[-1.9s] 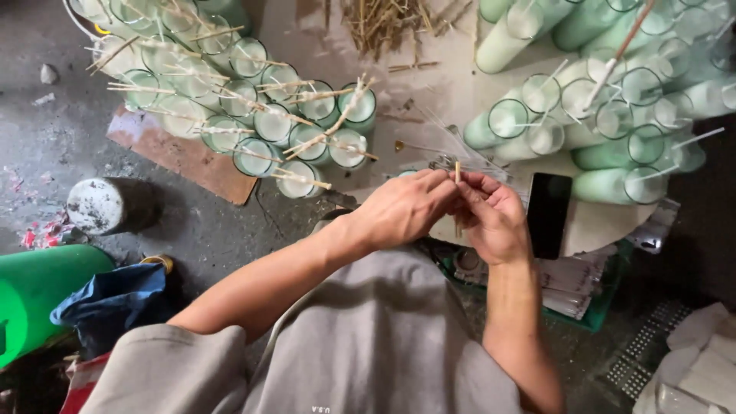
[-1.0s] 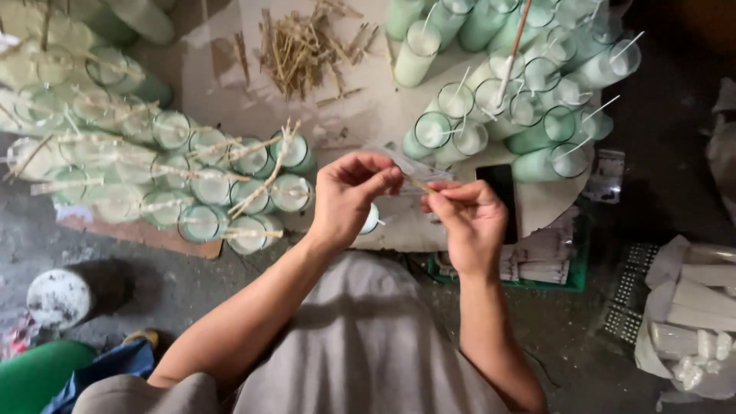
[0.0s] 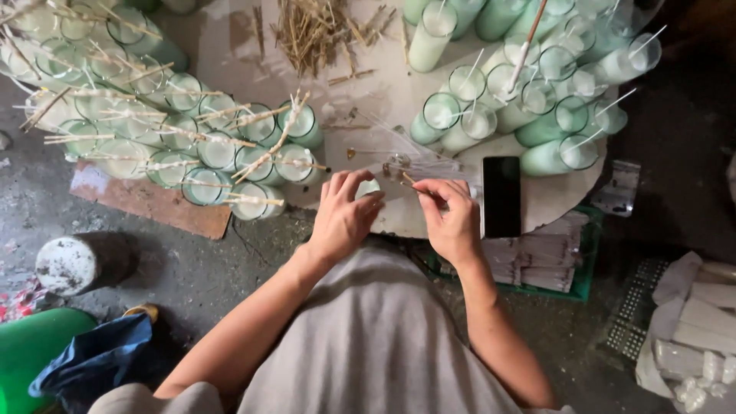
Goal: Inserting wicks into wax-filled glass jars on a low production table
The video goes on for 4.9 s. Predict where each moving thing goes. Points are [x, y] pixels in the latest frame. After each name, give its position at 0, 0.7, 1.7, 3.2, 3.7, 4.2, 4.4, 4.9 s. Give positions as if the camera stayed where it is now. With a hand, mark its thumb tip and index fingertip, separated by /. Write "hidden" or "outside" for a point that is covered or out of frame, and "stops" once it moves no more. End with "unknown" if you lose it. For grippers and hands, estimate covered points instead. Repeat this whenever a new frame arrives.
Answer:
split bamboo wick holder: [411, 181] [349, 182] [350, 185] [302, 198] stops
split bamboo wick holder: [351, 77] [351, 77] [351, 77] [351, 77] [344, 79] [375, 193] [389, 189] [434, 192]
left hand: [382, 204]/[381, 195] [342, 181]/[341, 174] [344, 185]/[343, 177] [281, 206]/[259, 208] [278, 212]/[258, 215] [349, 223]/[334, 200] [394, 203]/[394, 202] [356, 6]/outside
right hand: [423, 192]/[416, 187] [370, 189]/[357, 186] [359, 190]/[356, 186] [354, 90]/[351, 72] [352, 86]/[355, 81] [363, 185]/[371, 183] [388, 200]/[395, 197] [435, 209]/[438, 209]

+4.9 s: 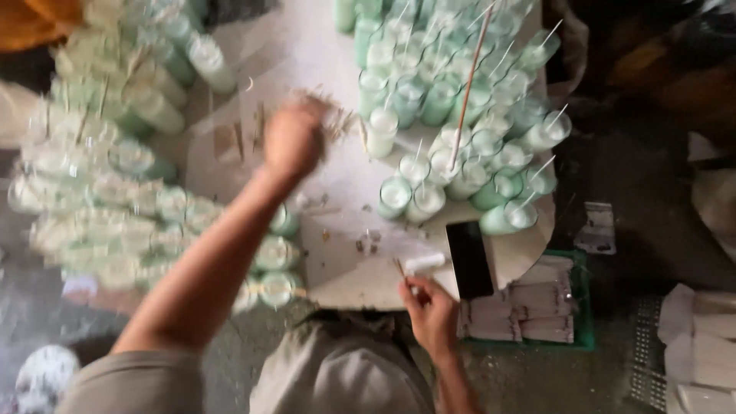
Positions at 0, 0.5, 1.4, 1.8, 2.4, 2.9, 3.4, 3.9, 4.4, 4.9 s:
wax-filled glass jar: [381, 132] [363, 154] [376, 280] [376, 280] [376, 280] [376, 280] [376, 280] [421, 306] [484, 355] [493, 357]
bunch of white wicks: [385, 239] [385, 239] [385, 239] [385, 239] [385, 239] [385, 239] [385, 239] [385, 239] [403, 251] [384, 243]
split bamboo wick holder: [401, 271] [419, 282] [402, 308] [412, 303] [372, 274] [362, 271] [371, 281] [429, 305] [499, 358] [512, 361]
left hand: [312, 134]/[338, 115] [355, 175]/[346, 178] [394, 300]/[390, 288] [381, 284]/[380, 270] [366, 278]/[364, 270] [365, 277]/[365, 271] [347, 302]/[336, 303] [361, 281]/[361, 258] [385, 263]/[389, 238] [359, 221]/[357, 223]
right hand: [403, 288]/[407, 287] [420, 293]/[426, 293] [408, 316]/[400, 308] [424, 306]/[415, 302] [386, 286]/[377, 285] [365, 274]/[365, 268] [410, 300]/[414, 269] [394, 315]/[417, 284] [458, 361]/[481, 338] [468, 362]/[492, 338]

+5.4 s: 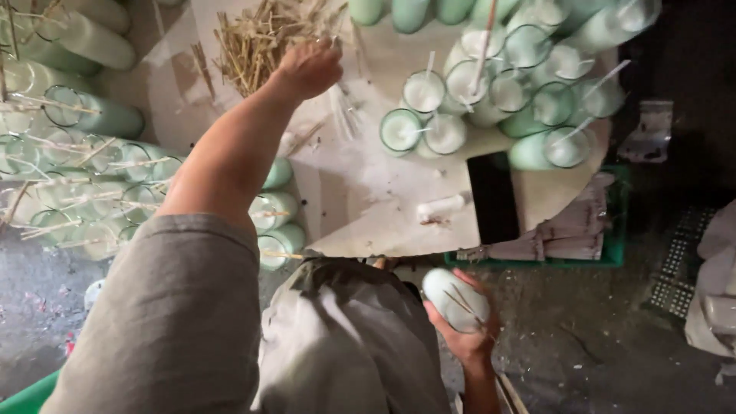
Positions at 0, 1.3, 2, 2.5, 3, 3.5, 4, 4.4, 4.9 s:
wax-filled glass jar: [455, 300] [290, 160] stops
wax-filled green glass jar: outside outside outside outside outside outside outside outside [351, 202]
bunch of white wicks: [342, 98] [324, 75] stops
short white wax stub: [440, 208] [431, 201] [348, 135] [321, 123] [333, 105] [317, 119] [297, 47] [287, 13] [287, 13]
split bamboo wick holder: [466, 307] [294, 161] stops
left hand: [334, 66]/[335, 55] [271, 54]/[262, 39] [115, 111]/[92, 102] [298, 117]/[292, 78] [297, 96]/[313, 71] [295, 126]/[258, 74] [314, 38]/outside outside [336, 237]/[334, 233]
right hand: [427, 299]/[458, 276] [431, 213]/[417, 201] [342, 143]/[338, 126] [314, 73]/[318, 73] [315, 203]/[311, 166] [348, 215]/[341, 162] [409, 228]/[402, 208] [434, 237]/[433, 219] outside

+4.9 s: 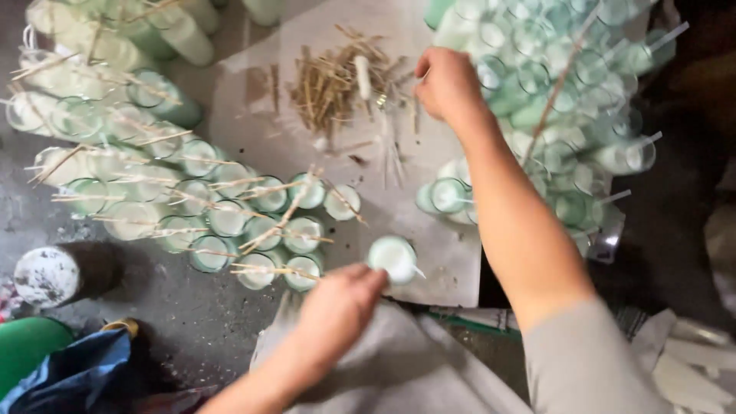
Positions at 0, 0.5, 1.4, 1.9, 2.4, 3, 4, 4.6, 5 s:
wax-filled green glass jar: [392, 259] [396, 272] [402, 270] stops
split bamboo wick holder: hidden hidden hidden [414, 193] [498, 244] [502, 293] [424, 301] [401, 285] [408, 296]
left hand: [379, 289]/[377, 285] [381, 301]/[390, 282] [341, 302]/[344, 293] [412, 196]/[407, 197] [467, 255]/[479, 257] [481, 263]/[466, 247] [397, 278]/[394, 274] [388, 274]/[389, 263] [388, 275]/[383, 268]
right hand: [428, 92]/[423, 84] [430, 91]/[441, 86] [325, 79]/[322, 72] [411, 208]/[412, 180] [481, 210]/[467, 218] [496, 284]/[504, 285] [441, 288]/[432, 289] [399, 285]/[395, 274] [411, 283]/[408, 282]

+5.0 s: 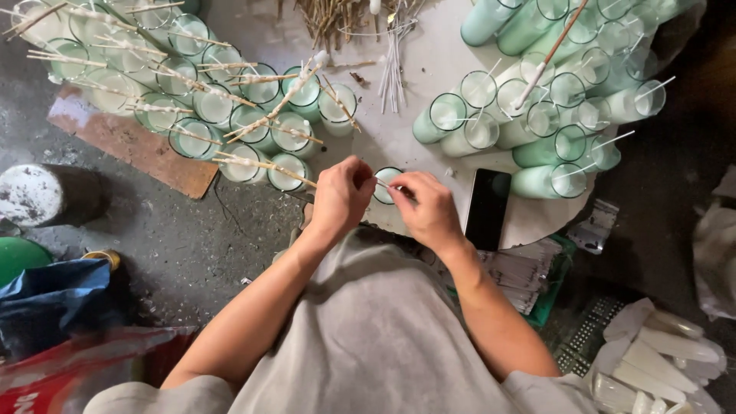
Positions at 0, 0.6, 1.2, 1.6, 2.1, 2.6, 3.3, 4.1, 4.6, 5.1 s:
wax-filled green glass jar: [388, 185] [343, 161] [336, 145] stops
wax-filled glass jar: hidden hidden outside outside [204, 18] [383, 193] [377, 185] stops
split bamboo wick holder: [389, 186] [343, 157] [337, 145] stops
split bamboo wick holder: hidden hidden hidden hidden hidden [416, 20] [421, 159] [448, 193] [411, 193] [381, 172]
left hand: [372, 181]/[368, 174] [266, 22]/[246, 30] outside outside outside [366, 211]/[363, 210] [412, 157]/[406, 143] [405, 110]/[417, 101] [364, 177]/[358, 186] [367, 179]/[377, 152]
right hand: [395, 186]/[392, 183] [337, 181]/[356, 148] [375, 191]/[378, 190] [373, 36]/[377, 52] [360, 8]/[371, 11] [441, 36]/[435, 38] [431, 175]/[429, 165] [440, 208]/[447, 191] [427, 206]/[415, 194] [394, 183]/[382, 172]

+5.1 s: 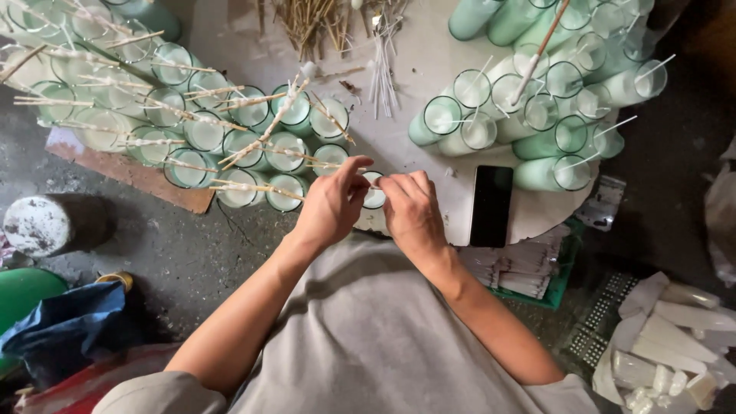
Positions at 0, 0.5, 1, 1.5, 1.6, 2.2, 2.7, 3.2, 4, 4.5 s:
wax-filled glass jar: [371, 190] [371, 190] [371, 190] [359, 199] [348, 203] [326, 195] stops
wax-filled bluish glass jar: [473, 17] [473, 17] [473, 17] [473, 17] [473, 17] [473, 17] [473, 17] [504, 17] [421, 179] hidden
split bamboo wick holder: [375, 186] [371, 182] [365, 184] [364, 198] [356, 203] [335, 192] stops
split bamboo wick holder: hidden hidden hidden hidden hidden hidden hidden [363, 49] [513, 204] [476, 204]
left hand: [362, 192]/[370, 164] [354, 192]/[371, 167] [355, 184]/[360, 170] [275, 102]/[260, 107] [282, 89]/[269, 91] outside outside outside [410, 201]/[410, 207] [471, 192]/[463, 183]
right hand: [390, 194]/[376, 185] [377, 193]/[370, 184] [371, 187]/[369, 186] [361, 219]/[372, 180] [350, 222]/[360, 186] [354, 39]/[347, 38] [305, 15]/[293, 6] [367, 54]/[364, 57] [510, 222]/[520, 204] [487, 226]/[489, 218]

